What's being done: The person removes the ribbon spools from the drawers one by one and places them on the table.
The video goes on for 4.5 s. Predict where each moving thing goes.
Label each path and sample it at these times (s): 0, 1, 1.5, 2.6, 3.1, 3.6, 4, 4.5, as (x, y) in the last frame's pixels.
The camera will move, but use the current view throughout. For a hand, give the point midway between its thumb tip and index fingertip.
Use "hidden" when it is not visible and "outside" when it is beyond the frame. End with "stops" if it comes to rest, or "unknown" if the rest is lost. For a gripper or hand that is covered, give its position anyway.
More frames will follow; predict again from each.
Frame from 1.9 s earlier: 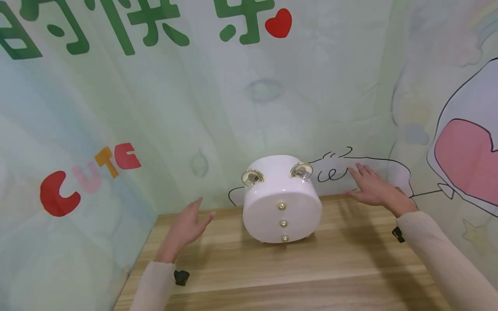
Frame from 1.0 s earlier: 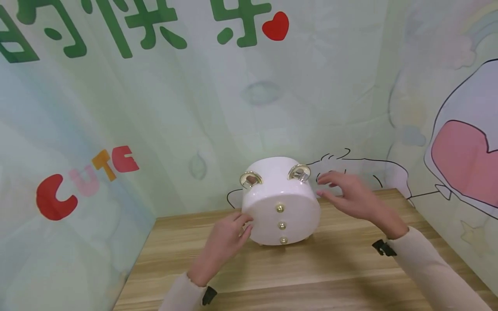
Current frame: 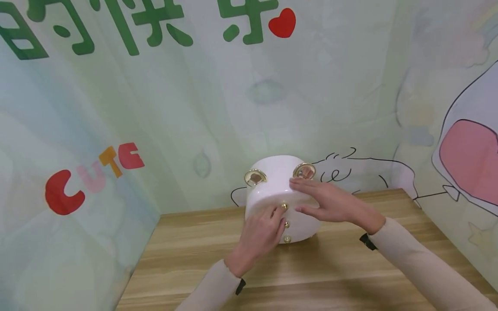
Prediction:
white arch-fronted drawer with gold knob: (285, 205) (285, 202) (285, 202) (286, 211) (288, 220) (289, 225) stops
left hand: (276, 214) (277, 206) (276, 204) (280, 222) (282, 234) (284, 243) stops

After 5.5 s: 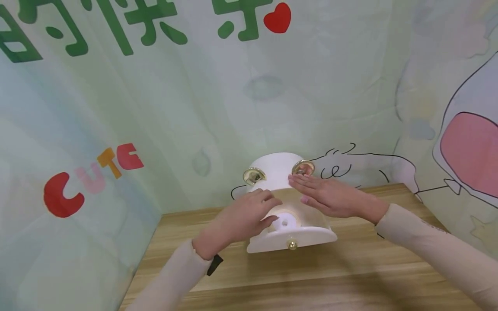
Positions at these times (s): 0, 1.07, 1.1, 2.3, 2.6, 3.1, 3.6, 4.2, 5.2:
cream ribbon spool: (284, 222) (286, 221) (286, 221) (284, 219) (281, 217) (267, 210) (241, 215) (224, 220) (233, 226)
left hand: (269, 210) (280, 219) (280, 219) (280, 220) (276, 219) (262, 211) (238, 217) (219, 219) (227, 225)

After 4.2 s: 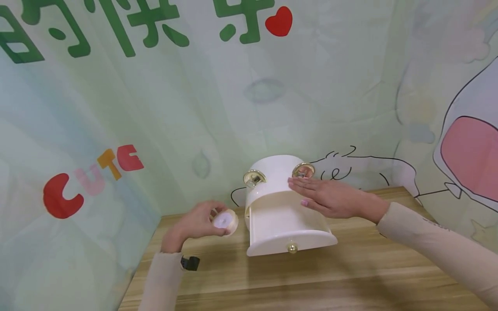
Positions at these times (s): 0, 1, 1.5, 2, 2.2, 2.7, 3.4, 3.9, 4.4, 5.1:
cream ribbon spool: (225, 222) (233, 228) stops
left hand: (219, 221) (227, 227) (229, 227) (230, 229) (230, 229) (230, 223) (232, 215) (236, 212) (261, 231) (284, 250)

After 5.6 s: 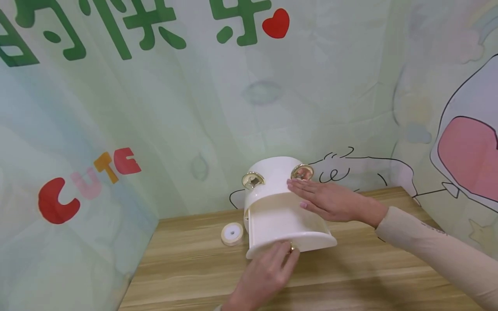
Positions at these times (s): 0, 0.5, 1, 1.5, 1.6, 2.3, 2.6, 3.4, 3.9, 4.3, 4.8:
white arch-fronted drawer with gold knob: (289, 226) (289, 224) (286, 218) (283, 210) stops
left hand: (283, 251) (283, 245) (282, 233) (278, 221) (278, 219) (275, 210) (275, 208) (277, 214) (277, 227) stops

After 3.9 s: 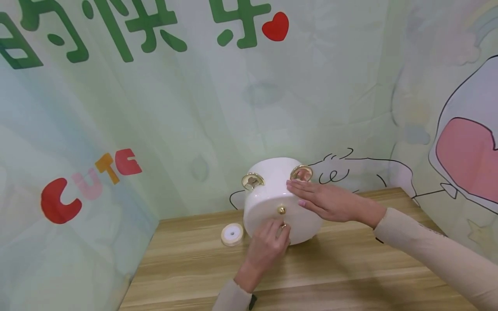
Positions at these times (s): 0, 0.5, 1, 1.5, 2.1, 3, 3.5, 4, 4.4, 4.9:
white rectangular drawer with gold knob: (285, 227) (285, 227) (285, 228) (286, 230) (288, 236) (290, 246) stops
left hand: (277, 228) (278, 225) (277, 225) (280, 232) (283, 245) (286, 265) (287, 268) (287, 270) (292, 270) (290, 258)

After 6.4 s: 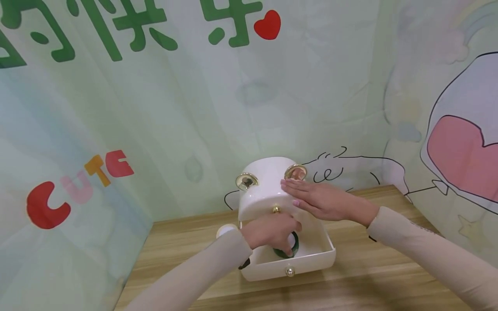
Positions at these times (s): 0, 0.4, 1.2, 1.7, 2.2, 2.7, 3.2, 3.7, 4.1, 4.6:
dark green ribbon spool: (286, 244) (287, 244) (287, 244) (291, 244) (292, 241) (290, 235) (277, 230) (251, 222) (228, 225) (208, 228)
left hand: (285, 243) (283, 245) (281, 246) (284, 246) (284, 242) (283, 234) (271, 229) (247, 221) (225, 224) (206, 227)

